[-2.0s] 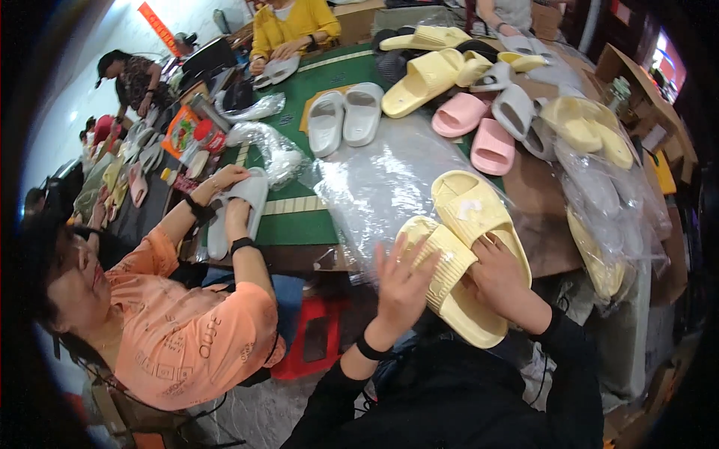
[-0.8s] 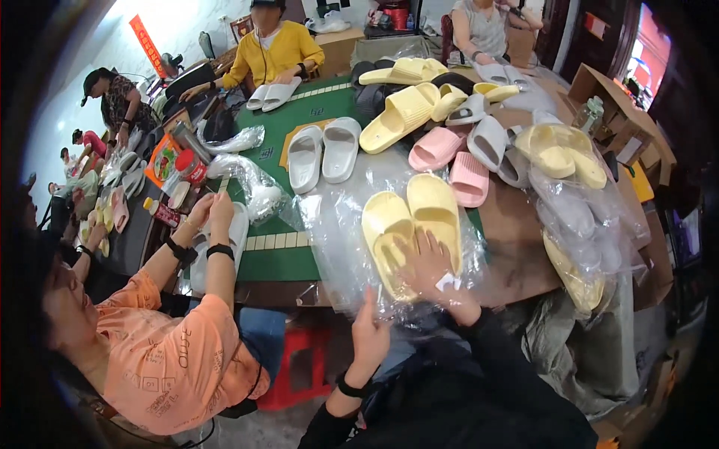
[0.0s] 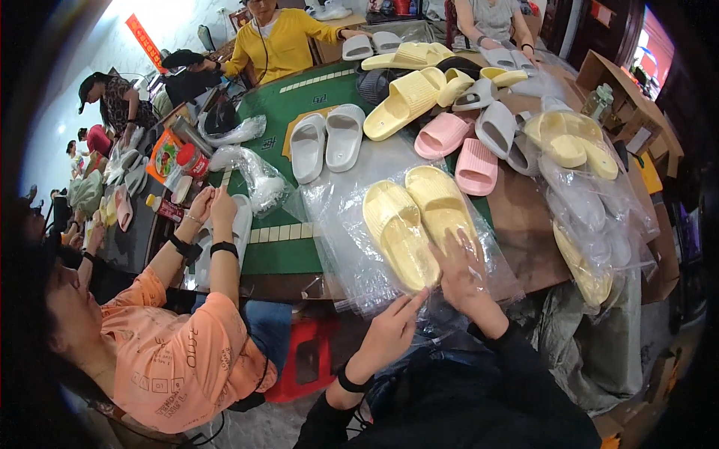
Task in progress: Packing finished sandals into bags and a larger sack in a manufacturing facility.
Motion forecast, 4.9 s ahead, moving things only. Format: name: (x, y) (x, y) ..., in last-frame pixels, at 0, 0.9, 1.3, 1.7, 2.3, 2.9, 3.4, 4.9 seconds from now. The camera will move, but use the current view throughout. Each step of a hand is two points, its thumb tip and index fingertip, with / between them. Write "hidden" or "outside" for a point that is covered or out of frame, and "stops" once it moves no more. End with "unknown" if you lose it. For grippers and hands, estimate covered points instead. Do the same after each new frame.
pair of yellow sandals: (421, 228) (424, 226) (425, 223) (458, 242) (410, 193) (410, 193) (413, 207) (407, 218)
clear plastic bag: (427, 245) (432, 245) (434, 236) (470, 244) (420, 219) (422, 214) (428, 240) (419, 259)
pair of light gray sandals: (327, 143) (327, 143) (321, 142) (318, 169) (331, 214) stops
bagged yellow sandals: (571, 143) (571, 143) (571, 143) (571, 143) (571, 143) (567, 135) (491, 171) (456, 212)
left hand: (414, 317)/(426, 290) (341, 146)/(333, 137) (325, 145)/(318, 135) (325, 162)/(313, 165) (352, 233)/(377, 231) (424, 253)/(368, 226) (429, 279)/(438, 263) (438, 287)/(428, 266)
right hand: (447, 269)/(434, 243) (440, 317)/(430, 304) (444, 294)/(430, 279) (518, 245)/(493, 233) (389, 330)/(379, 296) (568, 159)/(567, 136) (490, 234)/(483, 215) (618, 241)/(615, 228)

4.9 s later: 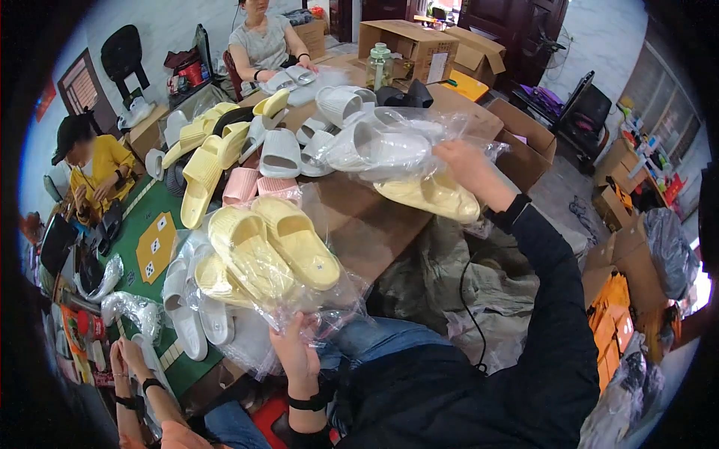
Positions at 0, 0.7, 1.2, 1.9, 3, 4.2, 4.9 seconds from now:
pair of yellow sandals: (238, 278) (239, 275) (269, 287) (274, 284) (273, 286) (274, 291) (480, 204)
clear plastic bag: (270, 303) (276, 299) (305, 307) (314, 308) (311, 309) (285, 291) (487, 205)
bagged yellow sandals: (275, 247) (279, 245) (312, 249) (314, 246) (314, 245) (278, 240) (475, 278)
bagged gray sandals: (380, 148) (369, 157) (351, 161) (393, 209) (375, 207) (303, 185) (507, 140)
bagged gray sandals: hidden hidden hidden (429, 165) (437, 166) (401, 194) hidden
bagged yellow sandals: (429, 194) (425, 218) (416, 235) (434, 248) hidden (399, 283) (580, 251)
left hand: (299, 315)/(283, 303) (305, 311)/(288, 297) (340, 312)/(329, 296) (338, 308)/(327, 293) (336, 311)/(323, 295) (365, 320)/(339, 285) (452, 302)/(455, 275)
right hand: (447, 163)/(436, 156) (438, 177)/(426, 166) (417, 130)/(403, 115) (484, 201)/(471, 187) (438, 248)/(434, 234) (369, 255)/(358, 233) (560, 192)/(556, 191)

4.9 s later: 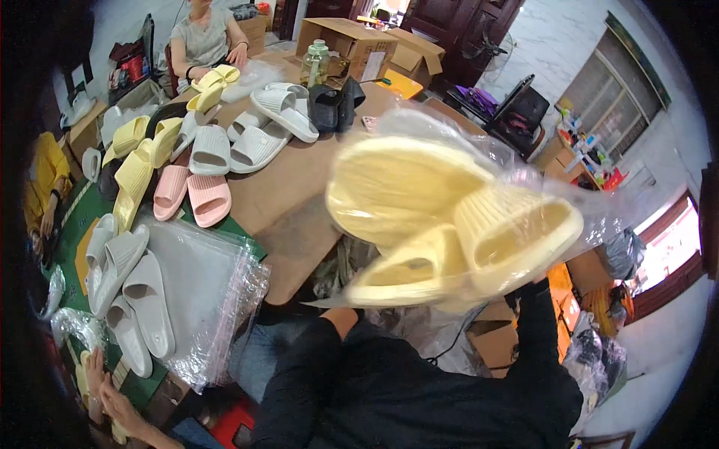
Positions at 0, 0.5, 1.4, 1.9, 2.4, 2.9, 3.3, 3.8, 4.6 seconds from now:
pair of yellow sandals: (410, 196) (450, 205) (387, 177) (442, 215) (407, 207) (381, 208) (340, 231) (330, 238) (332, 236)
clear plastic bag: (418, 196) (455, 205) (394, 179) (445, 215) (409, 201) (384, 200) (343, 226) (332, 235) (332, 233)
bagged yellow sandals: (410, 269) (463, 265) (446, 263) (439, 263) (438, 265) (421, 255) (420, 237) (421, 240) (415, 243)
bagged gray sandals: (438, 132) (446, 148) (457, 173) (448, 164) (439, 155) (430, 146) (426, 156) (430, 160) (450, 180)
bagged yellow sandals: (517, 236) (508, 290) (444, 273) (495, 279) (493, 260) (473, 246) (469, 242) (474, 241) (443, 278)
large gray-green woven sack: (365, 275) (376, 249) (377, 275) (381, 272) (388, 286) (391, 286) (400, 294) (397, 292) (422, 288)
left hand: (389, 296)/(389, 269) (365, 276)/(363, 273) (386, 329)/(401, 328) (367, 312)/(381, 304) (375, 310)/(387, 304) (392, 324)/(394, 312) (412, 328)/(427, 321) (411, 324)/(434, 317) (407, 322)/(433, 314)
right hand: (493, 181)/(489, 181) (532, 216)/(522, 213) (463, 202)/(460, 201) (507, 213)/(504, 203) (490, 167)/(489, 161) (471, 147)/(471, 144) (470, 143)/(473, 144) (472, 160)/(474, 154) (457, 283)/(459, 267)

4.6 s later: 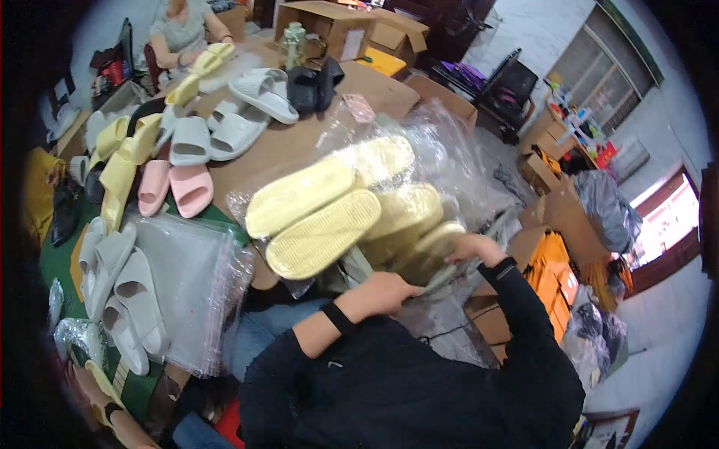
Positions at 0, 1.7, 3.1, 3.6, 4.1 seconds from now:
large gray-green woven sack: (410, 264) (425, 219) (320, 219) stops
left hand: (396, 300)/(422, 290) (403, 298)/(401, 298) (306, 285)/(288, 242) (236, 301)/(238, 287) (296, 306)/(284, 287)
right hand: (446, 257)/(448, 241) (390, 259)/(391, 252) (129, 283)/(117, 261) (131, 303)/(115, 299) (165, 281)/(157, 276)

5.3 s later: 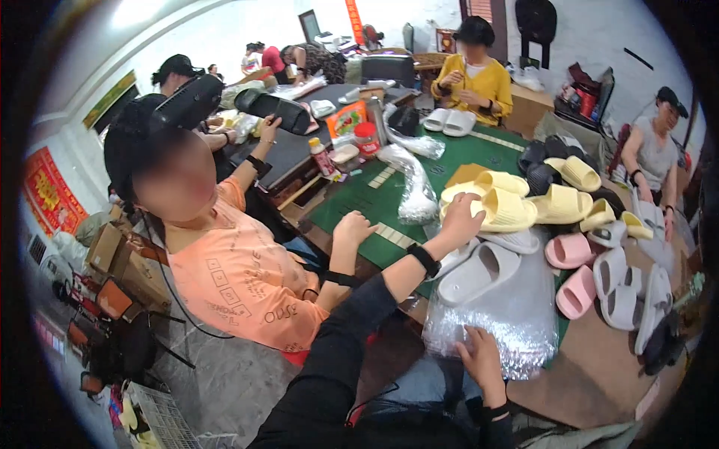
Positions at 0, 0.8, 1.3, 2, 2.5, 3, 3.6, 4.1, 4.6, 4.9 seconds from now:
pair of yellow sandals: (489, 204) (485, 202) (519, 185) (597, 344) (591, 353) stops
pair of light gray sandals: (511, 239) (511, 239) (511, 239) (511, 239) (511, 239) (511, 239) (488, 213) (569, 132) (648, 252) (639, 253)
left hand: (483, 211)/(476, 192) (491, 194)/(495, 191) (512, 174)/(520, 168) (610, 338)/(596, 331) (518, 341)/(520, 329) (483, 350)/(485, 323) (486, 354)/(489, 326) (483, 354)/(487, 328) (490, 351)/(494, 325) (480, 350)/(484, 323)
right hand: (459, 345)/(469, 329) (450, 352)/(459, 333) (444, 350)/(453, 331) (449, 354)/(458, 332) (444, 359)/(452, 338) (518, 283)/(528, 268) (505, 226)/(528, 221) (602, 140)/(625, 139) (649, 247)/(664, 253) (495, 267)/(494, 252)

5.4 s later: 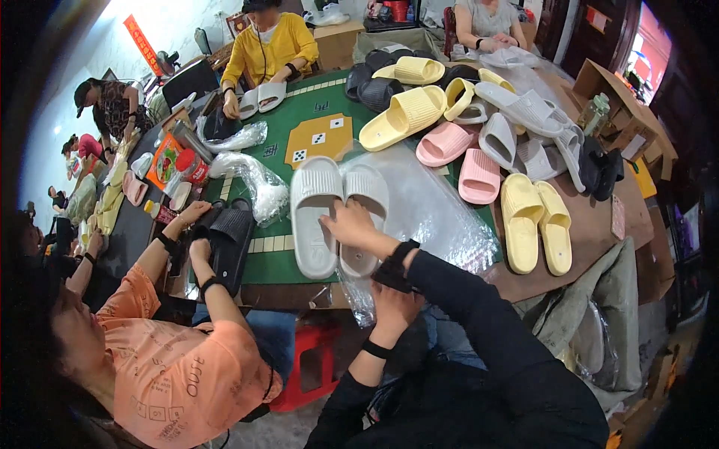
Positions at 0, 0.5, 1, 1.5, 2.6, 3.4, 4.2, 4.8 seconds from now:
pair of light gray sandals: (339, 217) (402, 320) (428, 353) (464, 297) (401, 244) (593, 184) (592, 241) (592, 241)
pair of yellow sandals: (536, 222) (536, 222) (536, 222) (536, 222) (536, 222) (536, 222) (532, 232) (478, 346)
clear plastic bag: hidden (389, 216) (392, 225) (394, 220) (407, 254) (607, 205) (594, 259) (594, 259)
left hand: (421, 292)/(409, 266) (402, 298)/(392, 267) (383, 272)/(382, 260) (401, 278)/(404, 254) (392, 313)/(399, 303) (421, 295)/(421, 275) (404, 310)/(407, 289) (398, 305)/(398, 283)
right hand: (320, 218)/(336, 205) (438, 350)/(421, 324) (467, 373)/(446, 353) (474, 318)/(478, 307) (431, 349)/(452, 296) (636, 246)/(639, 224) (532, 228)/(532, 225) (499, 367)/(479, 355)

